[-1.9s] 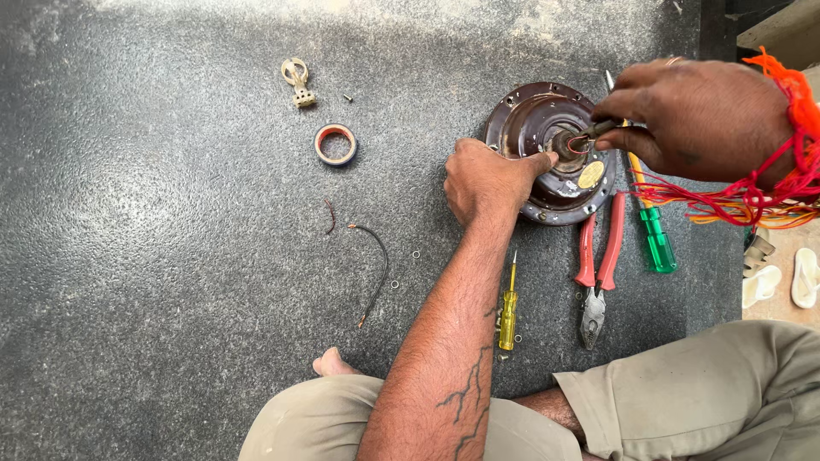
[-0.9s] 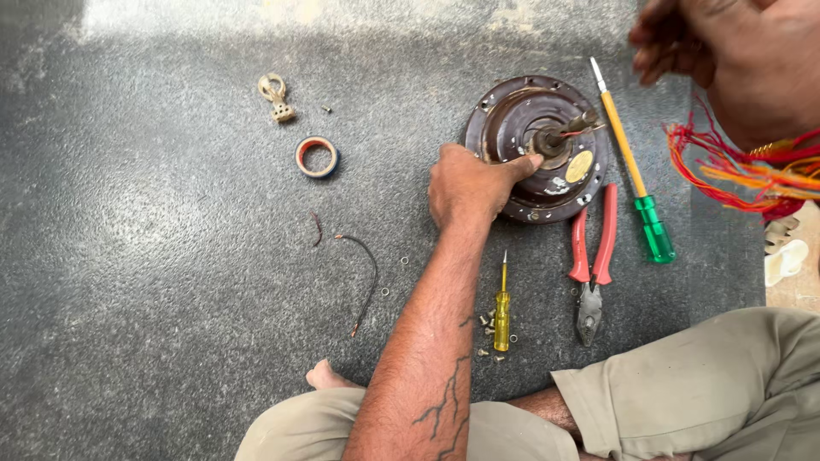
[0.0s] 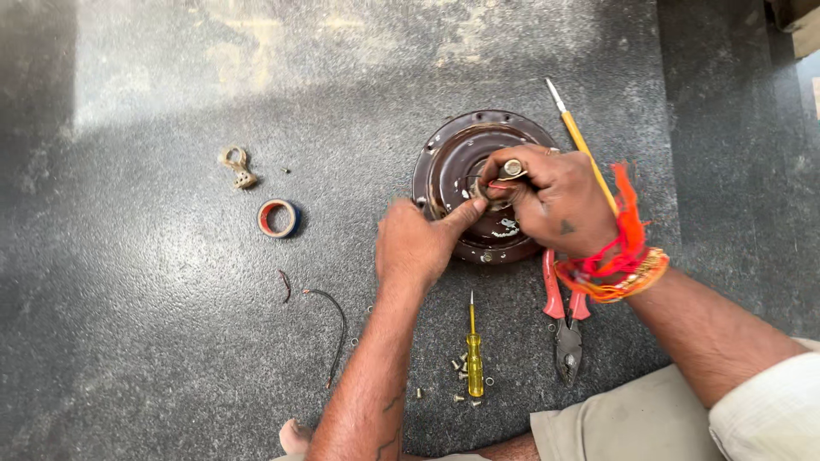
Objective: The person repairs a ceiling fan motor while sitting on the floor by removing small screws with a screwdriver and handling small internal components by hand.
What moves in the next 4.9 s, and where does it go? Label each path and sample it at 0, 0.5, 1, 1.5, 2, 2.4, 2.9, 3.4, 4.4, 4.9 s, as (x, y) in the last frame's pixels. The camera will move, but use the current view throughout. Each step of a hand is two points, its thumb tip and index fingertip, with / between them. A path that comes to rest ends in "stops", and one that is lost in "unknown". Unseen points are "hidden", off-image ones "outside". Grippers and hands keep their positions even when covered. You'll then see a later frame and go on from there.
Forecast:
dark brown ceiling fan motor: (489, 187) (489, 214) (513, 210) (590, 194) (558, 225) (609, 180) (559, 231) (589, 190) (585, 204) (533, 226)
left hand: (481, 210)/(436, 223) (405, 166)/(391, 193) (434, 172)/(462, 195) (654, 353)/(640, 355) (479, 166)/(476, 247) (684, 339)/(650, 334) (493, 166)/(519, 201) (638, 266)/(574, 304) (487, 154)/(472, 204) (509, 188)/(506, 223)
right hand: (514, 185)/(490, 171) (497, 219)/(486, 206) (571, 138)/(539, 172) (716, 78)/(683, 161) (641, 130)/(655, 223) (756, 68)/(724, 165) (645, 128)/(649, 211) (706, 88)/(691, 174) (710, 92)/(695, 178) (637, 143)/(631, 216)

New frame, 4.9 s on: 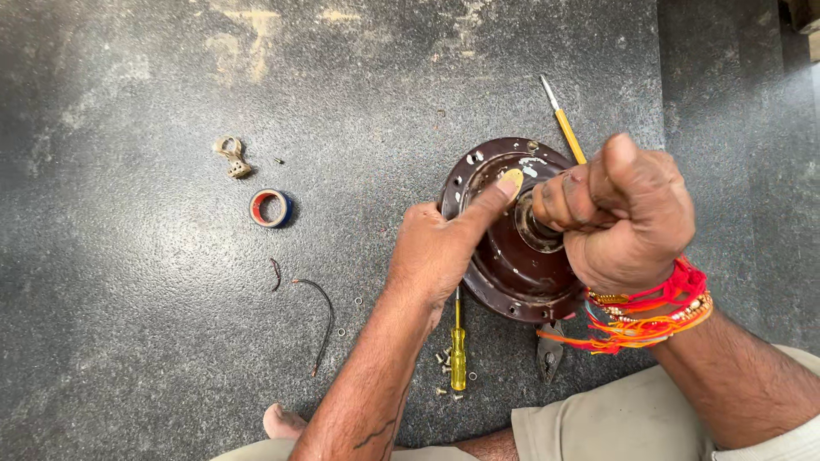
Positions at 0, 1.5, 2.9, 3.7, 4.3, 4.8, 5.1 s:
dark brown ceiling fan motor: (528, 229) (458, 175) (460, 213) (447, 209) (459, 195) (457, 188) (462, 187)
small yellow screwdriver: (459, 343) (459, 343) (459, 343) (459, 343) (459, 343) (459, 343) (472, 331)
left hand: (505, 190)/(504, 226) (428, 177)/(416, 207) (440, 218)/(370, 189) (430, 207)/(360, 197) (431, 200)/(399, 193) (437, 195)/(394, 196) (436, 198)/(404, 197)
right hand: (631, 146)/(629, 223) (639, 81)/(526, 149) (516, 221)/(522, 160) (492, 231)/(508, 204) (521, 244)/(527, 206) (501, 235)/(545, 223) (457, 305)/(493, 290)

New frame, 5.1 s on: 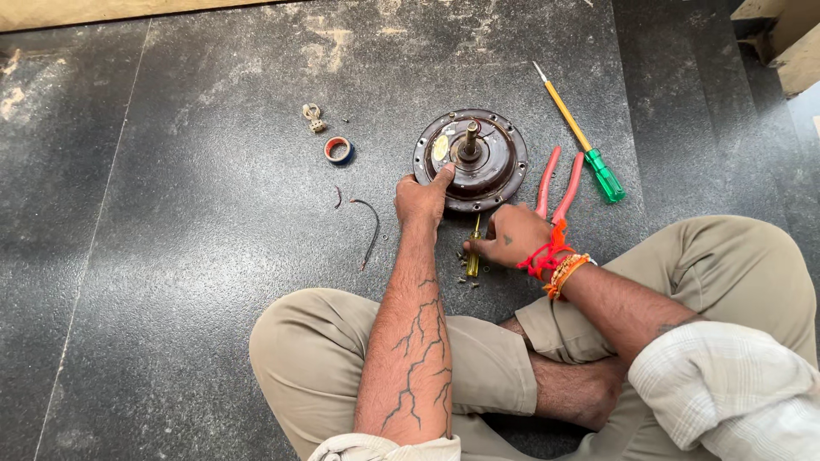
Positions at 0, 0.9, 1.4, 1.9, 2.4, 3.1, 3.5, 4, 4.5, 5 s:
small yellow screwdriver: (474, 247) (499, 229) (481, 241) (508, 208) (529, 174) (541, 160) (534, 171) (513, 175) (515, 170) (514, 161)
left hand: (453, 169)/(431, 176) (430, 169)/(420, 182) (436, 171)/(415, 180) (472, 227)/(458, 220) (469, 234)/(470, 233) (480, 249)/(470, 234) (493, 241)/(484, 227) (489, 191)/(488, 185) (487, 184)/(488, 183) (485, 177)/(491, 181)
right hand: (467, 249)/(496, 244) (504, 236)/(500, 222) (476, 252)/(463, 233) (503, 222)/(491, 208) (509, 190)/(516, 182) (522, 163)/(530, 169) (517, 176)/(525, 176) (497, 190)/(495, 187) (495, 183)/(498, 183) (496, 184)/(503, 174)

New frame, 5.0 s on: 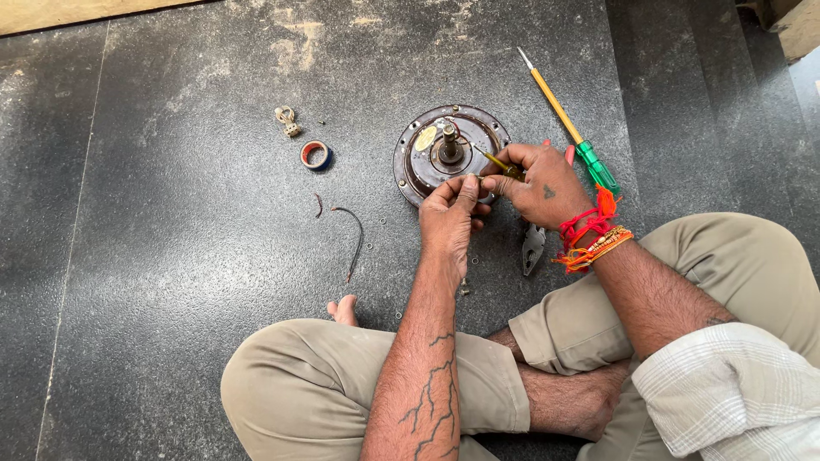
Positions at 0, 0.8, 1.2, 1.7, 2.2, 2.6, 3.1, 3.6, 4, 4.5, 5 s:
small yellow screwdriver: (502, 165) (509, 164) (514, 164) (514, 167) (517, 166) (516, 172) (517, 170) (515, 167) (515, 161) (511, 159) (523, 178)
left hand: (473, 178)/(479, 180) (472, 172)/(482, 176) (474, 173)/(479, 177) (469, 174)/(477, 182) (476, 176)/(480, 179) (474, 178)/(483, 181) (478, 179)/(485, 181) (476, 177)/(484, 173) (477, 173)/(481, 163) (478, 175)/(477, 167) (424, 182)/(388, 190)
right hand: (484, 186)/(492, 174) (486, 178)/(491, 171) (485, 182)/(488, 169) (487, 184)/(484, 177) (487, 185)/(485, 180) (486, 184)/(486, 182) (489, 179)/(484, 177) (492, 178)/(488, 173) (490, 168)/(485, 158) (484, 168)/(482, 158) (503, 191)/(509, 192)

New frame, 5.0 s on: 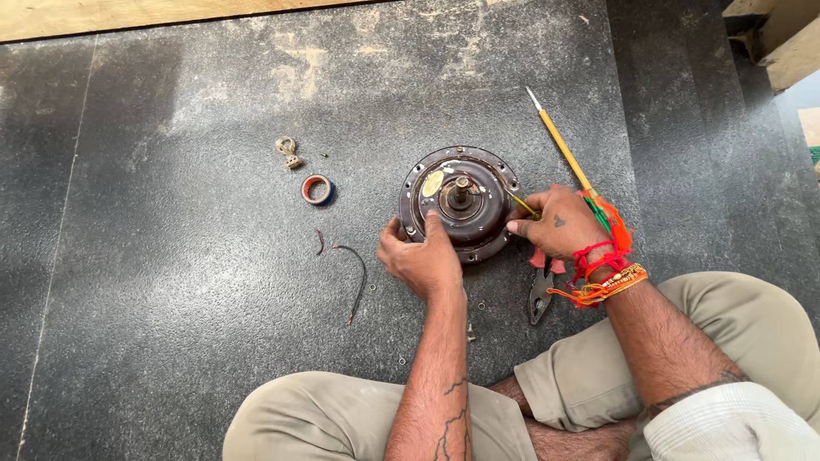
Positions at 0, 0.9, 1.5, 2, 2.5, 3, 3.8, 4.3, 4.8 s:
small yellow screwdriver: (532, 211) (510, 230) (511, 236) (528, 231) stops
left hand: (430, 213)/(392, 219) (451, 218)/(394, 216) stops
right hand: (511, 225)/(516, 224) (512, 239)/(524, 238) (513, 247)/(516, 237) (512, 242)/(528, 232) (511, 240)/(527, 236) (511, 240)/(523, 235) (523, 243)/(526, 235) stops

